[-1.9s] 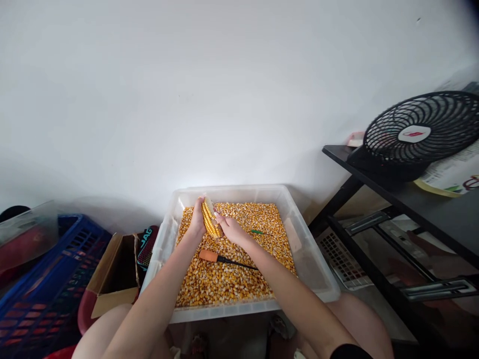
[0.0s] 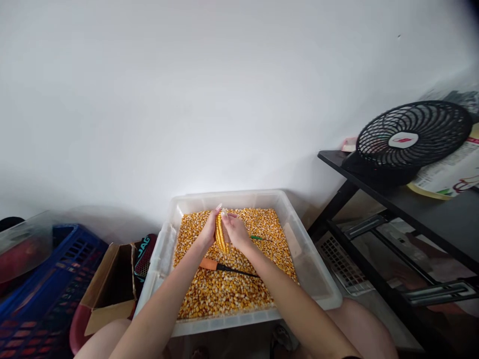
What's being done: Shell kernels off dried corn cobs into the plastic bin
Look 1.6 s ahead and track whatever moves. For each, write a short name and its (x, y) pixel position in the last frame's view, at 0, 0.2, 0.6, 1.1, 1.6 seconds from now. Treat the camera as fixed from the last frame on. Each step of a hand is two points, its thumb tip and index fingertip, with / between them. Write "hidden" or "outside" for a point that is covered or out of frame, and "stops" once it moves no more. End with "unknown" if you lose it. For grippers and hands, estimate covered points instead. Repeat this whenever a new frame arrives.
right hand: (222, 215)/(219, 227) (222, 216)/(217, 226) (222, 214)/(220, 228) (228, 211)/(224, 228) (233, 208)/(224, 225)

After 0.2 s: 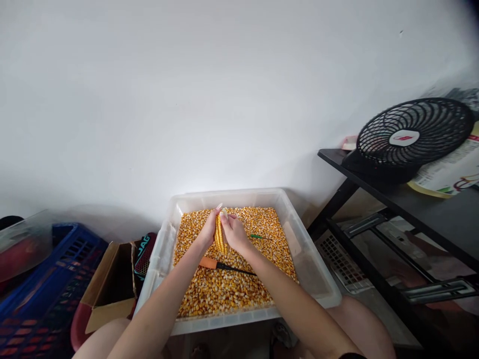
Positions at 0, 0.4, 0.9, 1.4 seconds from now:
right hand: (221, 215)/(216, 224) (222, 212)/(220, 226) (228, 209)/(224, 227) (233, 207)/(223, 224)

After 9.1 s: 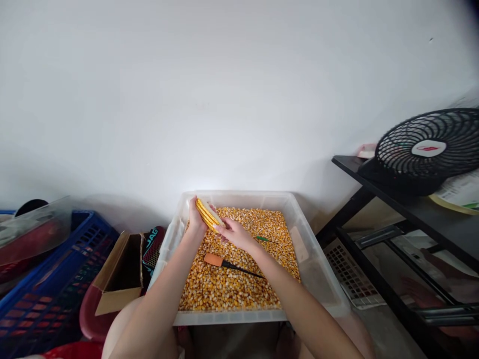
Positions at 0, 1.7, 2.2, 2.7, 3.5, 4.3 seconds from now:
dried yellow corn cob: (210, 216) (216, 221) (219, 222) (219, 224) (224, 229) (222, 230)
left hand: (196, 197)/(206, 202) (209, 200)/(215, 205) (215, 201)/(220, 206) (215, 203)/(220, 205) (229, 208)/(236, 215) (228, 207)/(241, 215)
right hand: (215, 227)/(214, 224) (220, 222)/(222, 235) (217, 227)/(220, 236) (220, 224)/(224, 238) (217, 226)/(217, 225) (224, 220)/(222, 230)

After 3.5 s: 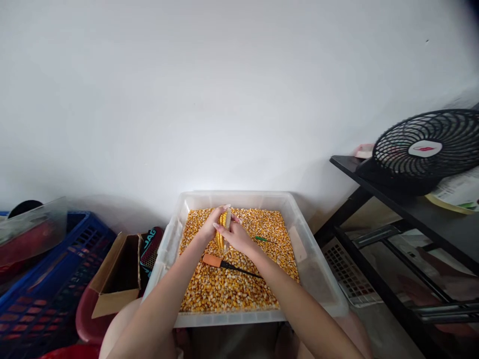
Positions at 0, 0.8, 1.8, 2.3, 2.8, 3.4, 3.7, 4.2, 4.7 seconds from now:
right hand: (215, 227)/(215, 225) (223, 221)/(220, 231) (229, 213)/(224, 228) (231, 210)/(219, 217) (228, 211)/(217, 220) (235, 207)/(219, 216) (224, 213)/(218, 211) (229, 212)/(217, 215) (230, 210)/(218, 215)

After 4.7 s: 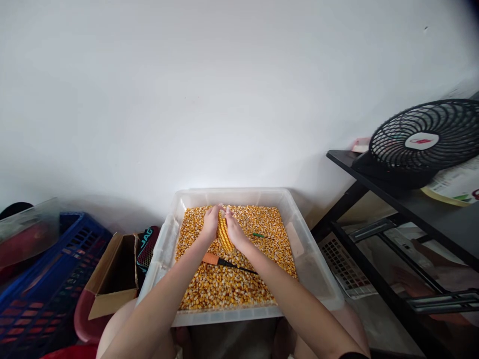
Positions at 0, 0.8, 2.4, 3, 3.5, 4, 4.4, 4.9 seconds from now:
dried yellow corn cob: (224, 232) (214, 232) (211, 223) (211, 221) (207, 220) (203, 217) (209, 218) (208, 219)
left hand: (221, 208)/(225, 211) (219, 204)/(221, 210) (204, 200)/(208, 203) (201, 200)/(206, 202) (195, 198)/(199, 201) (190, 199)/(196, 199) (200, 198)/(202, 198) (199, 196)/(201, 200)

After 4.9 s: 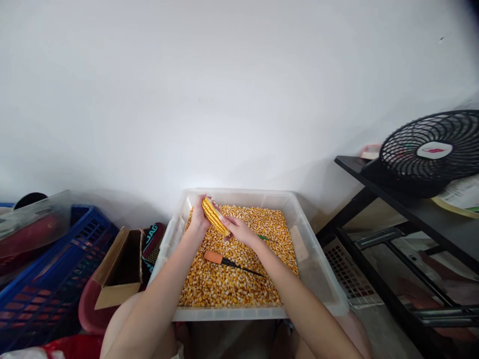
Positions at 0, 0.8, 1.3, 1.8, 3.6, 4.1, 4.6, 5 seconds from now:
dried yellow corn cob: (215, 217) (214, 220) (213, 217) (211, 217) (218, 223) (221, 226) (223, 228) (222, 230)
right hand: (220, 219)/(214, 222) (219, 220)/(218, 234) (222, 218)/(218, 229) (217, 220)/(219, 229) (222, 219)/(221, 231) (220, 220)/(217, 227) (220, 221)/(219, 228) (223, 219)/(223, 231)

